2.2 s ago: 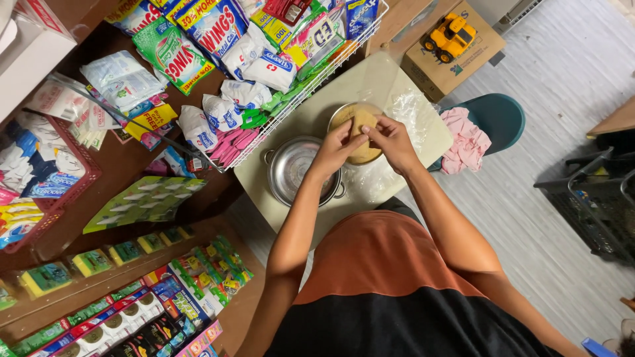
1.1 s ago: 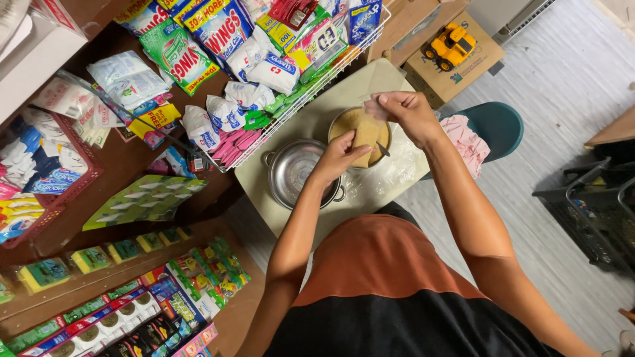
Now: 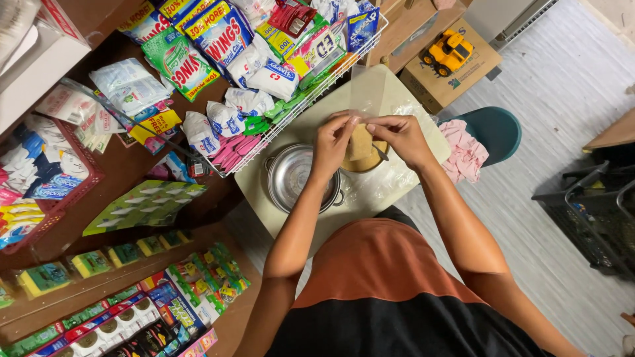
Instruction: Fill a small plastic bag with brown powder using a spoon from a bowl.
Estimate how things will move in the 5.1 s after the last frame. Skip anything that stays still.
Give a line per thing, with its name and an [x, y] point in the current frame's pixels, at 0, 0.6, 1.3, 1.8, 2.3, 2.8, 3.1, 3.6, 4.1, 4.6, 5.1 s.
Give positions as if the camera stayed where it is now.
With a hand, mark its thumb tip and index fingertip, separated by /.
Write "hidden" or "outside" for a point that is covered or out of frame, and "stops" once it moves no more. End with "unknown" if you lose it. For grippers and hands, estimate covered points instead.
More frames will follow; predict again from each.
small plastic bag of brown powder: [361, 137] [364, 145] [364, 146] [365, 142] [359, 128] [347, 121] [345, 119] [336, 134] [325, 141] [302, 152] [287, 145]
left hand: [355, 121]/[358, 117] [357, 127]/[361, 118] [349, 133]/[363, 127] [363, 146]/[364, 123] [362, 142]/[355, 113] [350, 132]/[339, 106] [347, 132]/[339, 106] [333, 134]/[333, 120] [327, 148]/[323, 129] [300, 155]/[296, 143] [285, 147]/[283, 138]
right hand: [372, 127]/[367, 122] [375, 120]/[370, 117] [380, 135]/[370, 134] [381, 133]/[378, 120] [373, 145]/[366, 132] [366, 147]/[364, 129] [359, 141]/[358, 138] [354, 150]/[347, 144] [339, 150]/[334, 141] [328, 162]/[327, 155] [343, 164]/[339, 156]

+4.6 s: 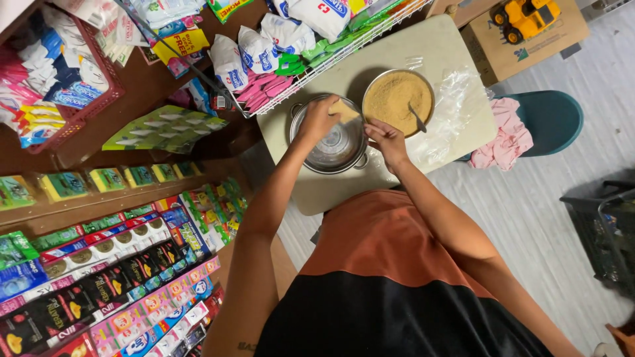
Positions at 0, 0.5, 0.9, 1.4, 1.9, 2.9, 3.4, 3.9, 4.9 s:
small plastic bag of brown powder: [343, 111] [325, 94] [325, 92] [328, 91] [330, 94] [351, 114] [353, 110] [354, 107] [358, 107]
left hand: [341, 114]/[339, 99] [321, 97]/[322, 85] [319, 91]/[322, 84] [321, 91]/[322, 83] [322, 94]/[325, 84] [347, 115]/[345, 100] [357, 124]/[355, 108] [357, 117]/[354, 100] [363, 121]/[359, 100]
right hand: [369, 129]/[369, 119] [385, 134]/[382, 123] [381, 138]/[377, 128] [378, 140]/[373, 132] [377, 144]/[371, 136] [357, 129]/[359, 118] [360, 125]/[358, 117] [368, 129]/[364, 130] [369, 131]/[364, 131]

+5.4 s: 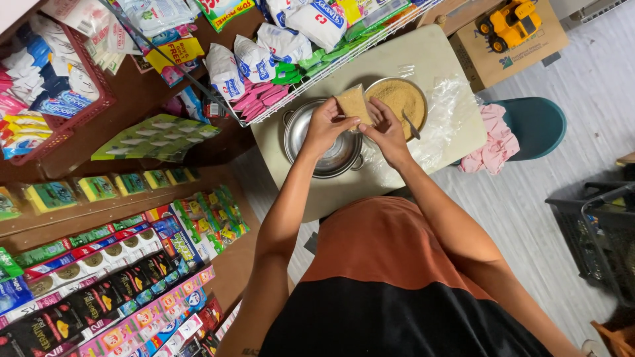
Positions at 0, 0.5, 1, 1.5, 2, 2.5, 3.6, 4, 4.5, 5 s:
small plastic bag of brown powder: [353, 106] [351, 105] [370, 116] [389, 112] [384, 107] [388, 105] [385, 104] [376, 102] [362, 107] [358, 110]
left hand: [357, 119]/[354, 101] [355, 117]/[353, 100] [357, 118]/[372, 95] [396, 133]/[391, 116] [388, 116]/[372, 105] [387, 115]/[373, 104] [376, 112]/[369, 99] [370, 109]/[365, 96] [359, 114]/[351, 106] [353, 118]/[346, 107]
right hand: [364, 123]/[373, 97] [361, 122]/[359, 111] [417, 89]/[414, 87] [442, 82]/[444, 60] [420, 108]/[453, 92] [423, 98]/[427, 91] [415, 109]/[425, 104] [427, 108]/[443, 96] [407, 134]/[418, 127] [420, 127]/[425, 126]

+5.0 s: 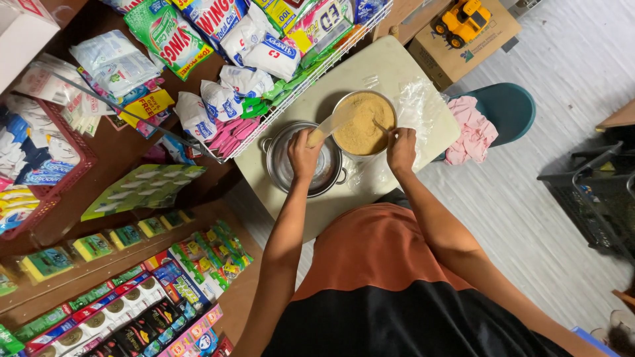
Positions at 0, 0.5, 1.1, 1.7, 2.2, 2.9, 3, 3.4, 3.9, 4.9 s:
small plastic bag of brown powder: [324, 130] [323, 133] [328, 128] [333, 128] [330, 128] [316, 129] [324, 128] [335, 131] [349, 141] [351, 132]
metal spoon: [383, 129] [382, 117] [397, 104] [363, 117] [409, 92] [370, 134] [370, 135] [372, 142] [375, 154] [375, 154]
left hand: [322, 137]/[313, 129] [321, 139]/[312, 131] [323, 136]/[314, 128] [328, 138]/[318, 129] [330, 137]/[318, 130] [336, 130]/[327, 128] [340, 132]/[333, 129] [346, 139]/[338, 123] [353, 136]/[353, 124] [343, 151]/[363, 139]
right hand: [389, 134]/[394, 132] [392, 112]/[388, 113] [427, 96]/[419, 100] [382, 104]/[378, 108] [444, 84]/[436, 86] [374, 131]/[375, 125] [353, 133]/[354, 119] [344, 126]/[341, 122] [353, 118]/[349, 117] [363, 138]/[356, 132]

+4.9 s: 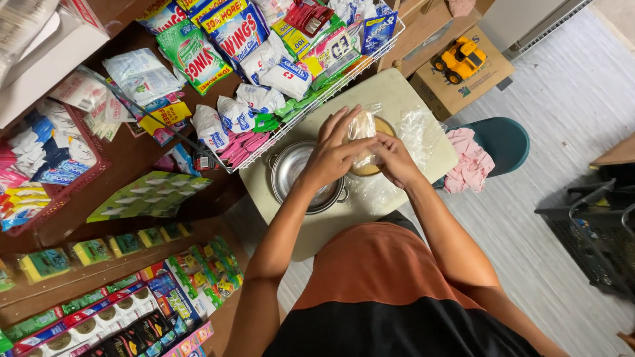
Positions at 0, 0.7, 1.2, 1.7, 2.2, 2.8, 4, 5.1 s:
small plastic bag of brown powder: [362, 137] [353, 132] [349, 135] [347, 137] [351, 133] [333, 135] [298, 147] [302, 147]
left hand: [354, 152]/[374, 140] [342, 133]/[329, 106] [352, 143]/[345, 114] [353, 149]/[346, 116] [347, 137]/[332, 116] [335, 136]/[325, 125] [297, 147]/[296, 137] [301, 151]/[301, 141]
right hand: [372, 145]/[366, 140] [358, 149]/[351, 126] [358, 155]/[354, 128] [355, 161]/[351, 132] [354, 155]/[354, 125] [345, 157]/[360, 131] [343, 160]/[342, 149] [350, 164]/[347, 152]

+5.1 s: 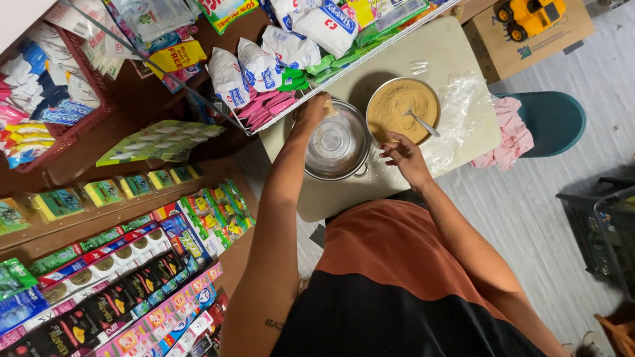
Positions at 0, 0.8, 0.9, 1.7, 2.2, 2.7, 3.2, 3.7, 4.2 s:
small plastic bag of brown powder: [329, 107] [340, 97] stops
empty clear plastic bag: hidden hidden hidden [389, 158] [389, 158] [389, 158] [389, 160] [404, 154] [399, 138]
left hand: [328, 112]/[329, 100] [335, 92]/[341, 85] [334, 89]/[341, 79] [386, 166]/[382, 150] [380, 157]/[380, 151] [379, 158]/[377, 149] [380, 162]/[378, 158] [402, 147]/[407, 135] [381, 109]/[385, 105]
right hand: [388, 149]/[387, 133] [383, 153]/[378, 140] [383, 154]/[377, 143] [429, 149]/[424, 154] [420, 156]/[414, 156] [418, 155]/[414, 156] [413, 161]/[412, 157] [404, 156]/[407, 148] [406, 167]/[402, 165]

